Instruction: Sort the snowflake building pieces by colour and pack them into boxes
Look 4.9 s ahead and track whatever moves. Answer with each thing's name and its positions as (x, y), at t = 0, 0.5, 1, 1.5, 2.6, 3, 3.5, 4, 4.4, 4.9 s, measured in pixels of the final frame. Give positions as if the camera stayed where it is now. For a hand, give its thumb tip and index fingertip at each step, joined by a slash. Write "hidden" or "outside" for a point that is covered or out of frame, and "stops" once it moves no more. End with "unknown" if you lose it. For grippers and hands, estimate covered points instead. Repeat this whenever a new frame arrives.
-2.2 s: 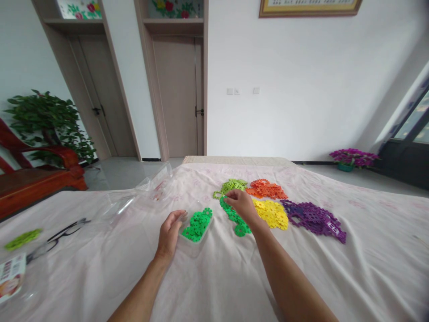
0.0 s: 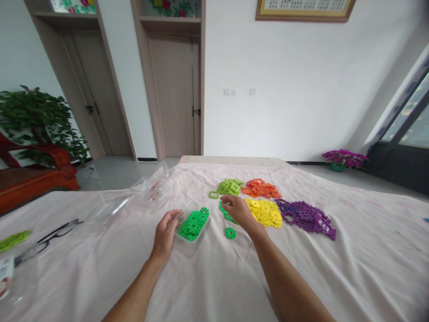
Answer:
green snowflake pieces: (225, 212) (225, 212) (225, 212) (225, 212) (225, 212) (225, 212) (228, 211) (215, 209) (196, 222) (196, 222)
right hand: (224, 207)/(220, 201) (234, 217)/(236, 213) (234, 220)/(237, 217) (237, 223)/(237, 219) (227, 210)/(224, 206) (234, 210)/(236, 204) (232, 208)/(233, 211) (217, 206)/(215, 205) (224, 206)/(221, 205) (217, 229)/(219, 227)

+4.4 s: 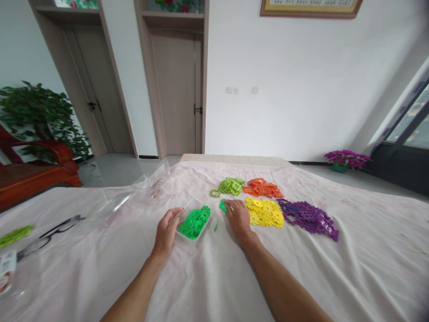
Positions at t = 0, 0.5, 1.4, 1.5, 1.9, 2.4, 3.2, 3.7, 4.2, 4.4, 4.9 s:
green snowflake piece: hidden hidden hidden hidden hidden hidden hidden (234, 212) (227, 208) (218, 201) hidden
right hand: (225, 205)/(223, 204) (218, 228)/(220, 226) (218, 205)/(216, 201) (222, 205)/(220, 200) (223, 207)/(225, 207) (227, 202)/(226, 204) (215, 198)/(212, 195) (234, 222)/(230, 212) (231, 203)/(231, 210) (223, 200)/(221, 208) (238, 216)/(233, 208)

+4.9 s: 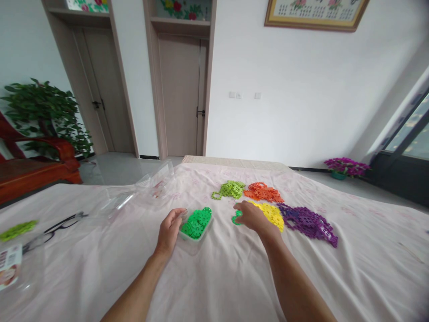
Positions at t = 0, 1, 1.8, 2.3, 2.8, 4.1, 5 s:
small bunch of green snowflake pieces: (237, 217) (237, 217) (232, 214) (229, 216) (229, 214) (225, 213) (226, 204)
right hand: (239, 219)/(235, 211) (248, 216)/(241, 215) (246, 214)/(237, 206) (235, 211)/(232, 207) (230, 223)/(233, 215) (224, 218)/(223, 211) (226, 207)/(225, 200)

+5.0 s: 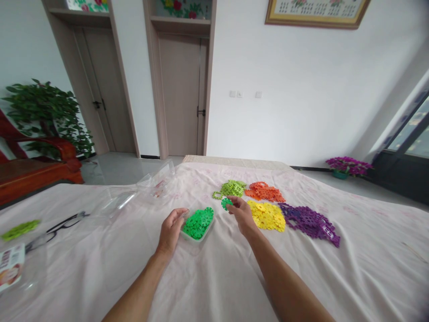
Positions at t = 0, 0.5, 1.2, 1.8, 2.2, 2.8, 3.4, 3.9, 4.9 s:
clear plastic lid: hidden hidden hidden (123, 256) (123, 256) (124, 250) (196, 218) (202, 221) (203, 221)
small bunch of green snowflake pieces: (227, 204) (205, 220) hidden hidden hidden hidden hidden hidden hidden
left hand: (184, 218)/(187, 212) (186, 216)/(189, 212) (176, 210)/(181, 206) (164, 213)/(165, 204) (135, 229)/(132, 222) (143, 227)/(137, 231) (171, 214)/(167, 202) (183, 213)/(179, 206) (182, 214)/(181, 208)
right hand: (227, 207)/(225, 199) (221, 210)/(218, 203) (225, 215)/(219, 206) (228, 207)/(224, 206) (226, 211)/(222, 209) (226, 210)/(222, 208) (231, 204)/(224, 203) (224, 209)/(219, 205) (222, 213)/(219, 206)

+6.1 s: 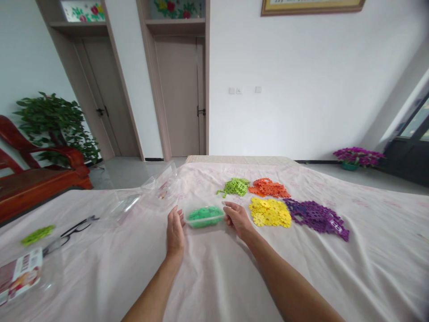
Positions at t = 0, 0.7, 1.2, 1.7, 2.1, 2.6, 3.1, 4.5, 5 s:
clear plastic box: (205, 219) (207, 186) (205, 181) stops
clear plastic lid: (205, 214) (207, 182) (206, 178) stops
clear plastic box: hidden hidden hidden (149, 199) (149, 199) (149, 199) (156, 189) (199, 225) (208, 223)
clear lid with white label: hidden hidden hidden hidden hidden hidden (156, 184) (237, 199) (227, 201)
right hand: (225, 208)/(222, 203) (212, 178)/(215, 173) (210, 182)/(216, 177) (221, 224)/(213, 220) (220, 223)/(216, 225) (221, 223)/(218, 226) (222, 223)/(218, 226) (243, 205)/(244, 202) (233, 213)/(235, 202)

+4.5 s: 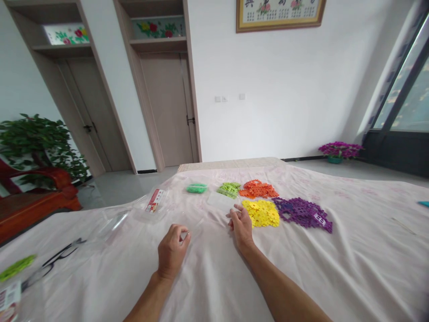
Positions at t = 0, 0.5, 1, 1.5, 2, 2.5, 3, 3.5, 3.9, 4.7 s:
clear plastic box: (190, 234) (197, 232) (194, 229) (207, 230) (207, 229) (208, 226) (214, 229) (216, 228) (212, 224) (215, 226)
clear lid with white label: (221, 204) (213, 207) (205, 205) stops
handful of yellow snowflake pieces: hidden hidden hidden (260, 213) (260, 213) (260, 213) (257, 211) (211, 221) stops
yellow snowflake piece: hidden hidden hidden hidden hidden hidden hidden hidden (250, 216) (226, 217)
left hand: (188, 233)/(187, 233) (200, 242)/(204, 233) (175, 223)/(175, 214) (196, 236)/(195, 223) (194, 234)/(195, 223) (196, 236)/(196, 220) (200, 237)/(199, 221) (204, 233)/(203, 231) (200, 230)/(201, 228) (205, 233)/(205, 232)
right hand: (231, 209)/(233, 206) (224, 219)/(226, 207) (221, 218)/(216, 213) (226, 212)/(222, 208) (236, 207)/(234, 200) (247, 208)/(248, 208) (256, 201)/(253, 201) (237, 203)/(233, 201) (250, 225)/(248, 214) (237, 209)/(236, 205)

